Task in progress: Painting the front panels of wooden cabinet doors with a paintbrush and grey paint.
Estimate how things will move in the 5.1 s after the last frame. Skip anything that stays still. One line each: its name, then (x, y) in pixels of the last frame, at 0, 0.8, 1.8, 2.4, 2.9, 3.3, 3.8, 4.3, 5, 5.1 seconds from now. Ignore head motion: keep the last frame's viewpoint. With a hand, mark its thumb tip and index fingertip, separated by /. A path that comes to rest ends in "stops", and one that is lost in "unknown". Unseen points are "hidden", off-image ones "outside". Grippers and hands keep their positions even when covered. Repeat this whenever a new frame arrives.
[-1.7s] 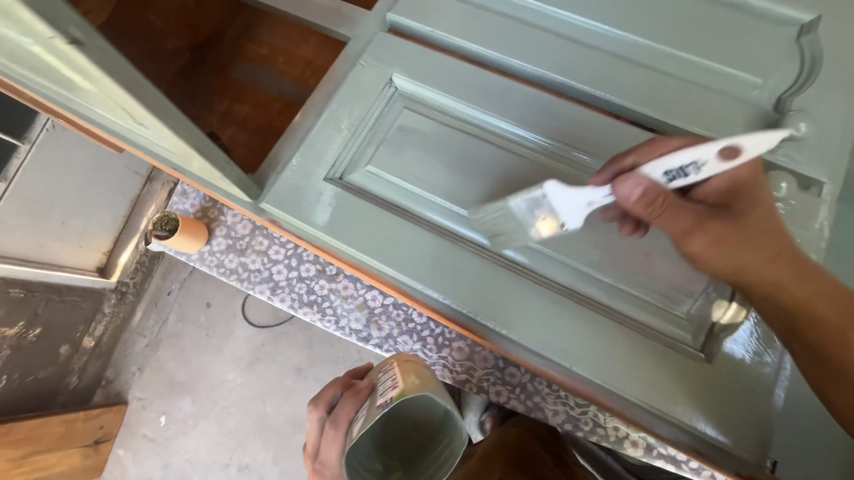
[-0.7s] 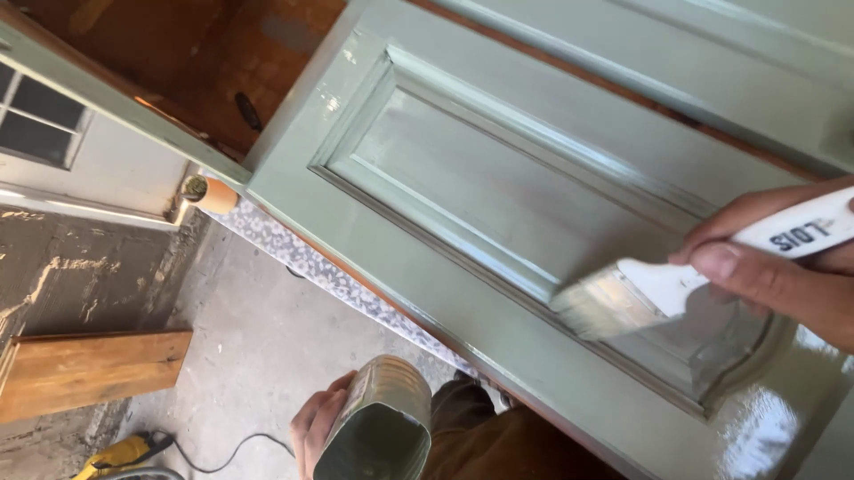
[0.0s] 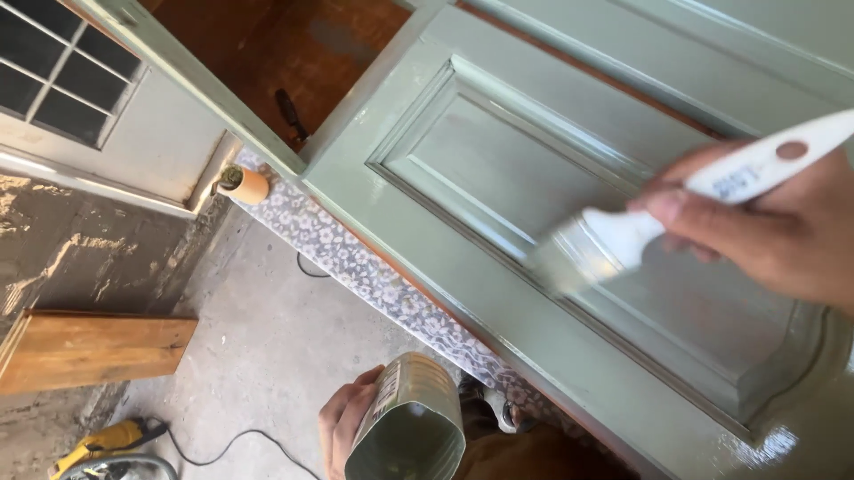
white-handled paintbrush: (674, 207) outside (708, 264) outside outside outside (845, 110) outside (725, 239) (802, 273)
cut plastic container of grey paint: (407, 424) (417, 418) (397, 412) (365, 378) (395, 393) (407, 420) (377, 421) (377, 391) stops
left hand: (404, 411)/(378, 387) (406, 409)/(392, 381) (372, 405)/(366, 376) (340, 361)/(340, 343) (370, 384)/(375, 362) (391, 419)/(379, 384) (364, 423)/(349, 387) (360, 395)/(354, 360) stops
right hand: (652, 208)/(627, 213) outside/(845, 352) (696, 235)/(731, 250) outside outside outside (793, 111)/(812, 113) outside (714, 245)/(710, 234) (790, 285)/(776, 275)

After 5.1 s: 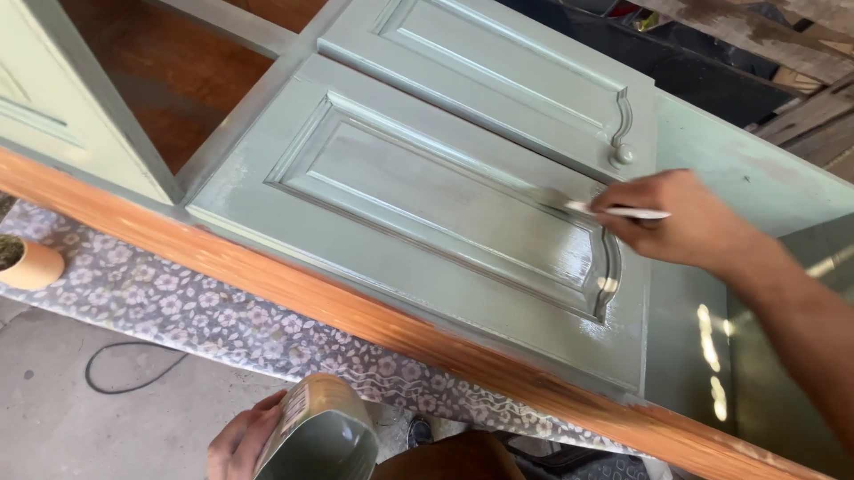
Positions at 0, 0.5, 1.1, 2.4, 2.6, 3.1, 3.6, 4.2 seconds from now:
white-handled paintbrush: (603, 209) (651, 211) (674, 222) (610, 414) (571, 462) (560, 438) (610, 477) (691, 418)
cut plastic container of grey paint: (320, 431) (344, 434) (375, 439) (467, 402) (475, 407) (472, 412) (484, 409) (458, 413)
left hand: (295, 435)/(283, 408) (316, 436)/(301, 409) (353, 444)/(341, 411) (457, 449)/(422, 362) (458, 454)/(425, 365) (452, 450)/(429, 370) (455, 449)/(439, 372) (435, 450)/(420, 374)
right hand: (601, 217)/(591, 216) (638, 215)/(633, 220) (673, 233)/(658, 230) (655, 431)/(633, 398) outside/(518, 452) (525, 441)/(547, 436) (569, 477)/(556, 455) (726, 450)/(678, 427)

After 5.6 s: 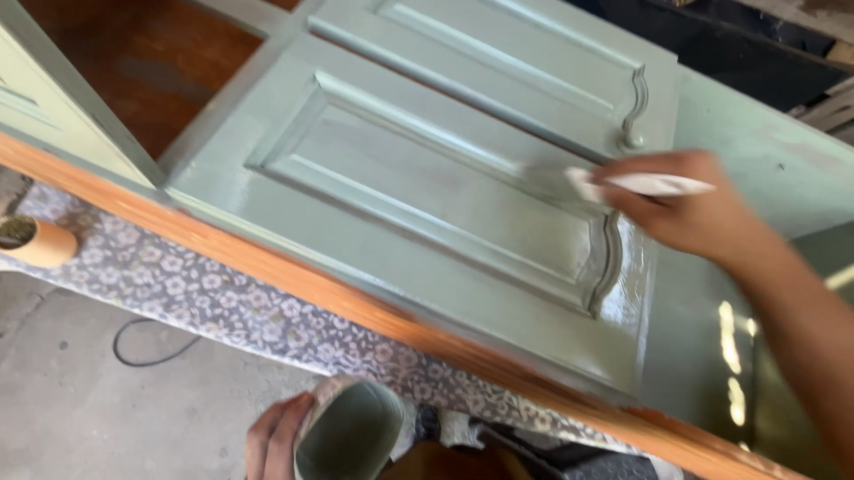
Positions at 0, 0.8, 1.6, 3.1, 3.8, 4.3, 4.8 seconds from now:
white-handled paintbrush: (614, 184) (705, 205) (694, 300) (713, 242) (748, 288) (660, 271) (499, 181)
cut plastic container of grey paint: (350, 429) (340, 422) (276, 402) (289, 408) (310, 410) (316, 414) (305, 437)
left hand: (322, 427)/(314, 400) (318, 422)/(314, 387) (253, 398)/(256, 361) (264, 406)/(266, 370) (286, 415)/(283, 376) (291, 406)/(292, 372) (279, 426)/(272, 392)
right hand: (605, 195)/(593, 178) (686, 198)/(682, 196) (669, 292)/(669, 306) (707, 226)/(705, 240) (739, 268)/(733, 280) (653, 264)/(650, 265) (483, 170)/(481, 178)

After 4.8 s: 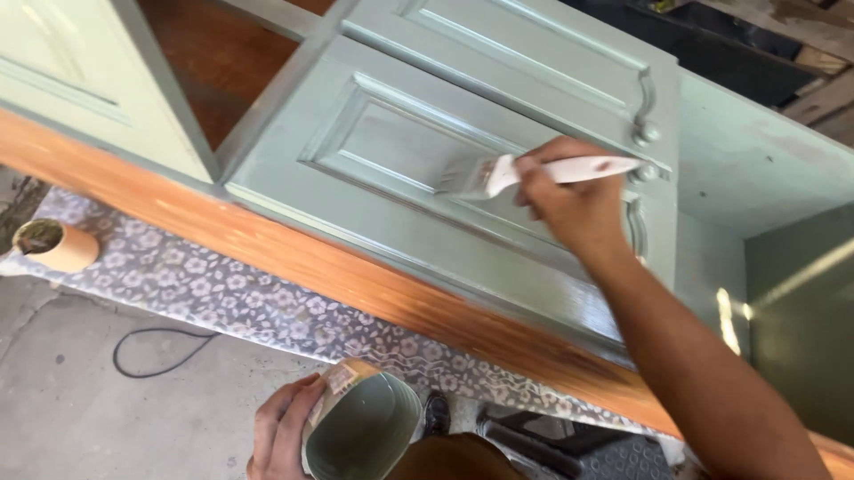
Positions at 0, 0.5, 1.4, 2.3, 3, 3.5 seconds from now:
white-handled paintbrush: (536, 172) (665, 180) (447, 79) (503, 58) (660, 151) (711, 221)
cut plastic container of grey paint: (360, 421) (314, 434) (321, 427) (307, 403) (337, 378) (378, 377)
left hand: (336, 412)/(325, 380) (291, 424)/(269, 394) (303, 429)/(278, 400) (275, 411)/(269, 377) (305, 384)/(308, 357) (344, 388)/(343, 359)
right hand: (521, 162)/(519, 170) (652, 164)/(659, 182) (443, 72)/(437, 72) (486, 48)/(492, 50) (649, 140)/(654, 146) (705, 210)/(710, 211)

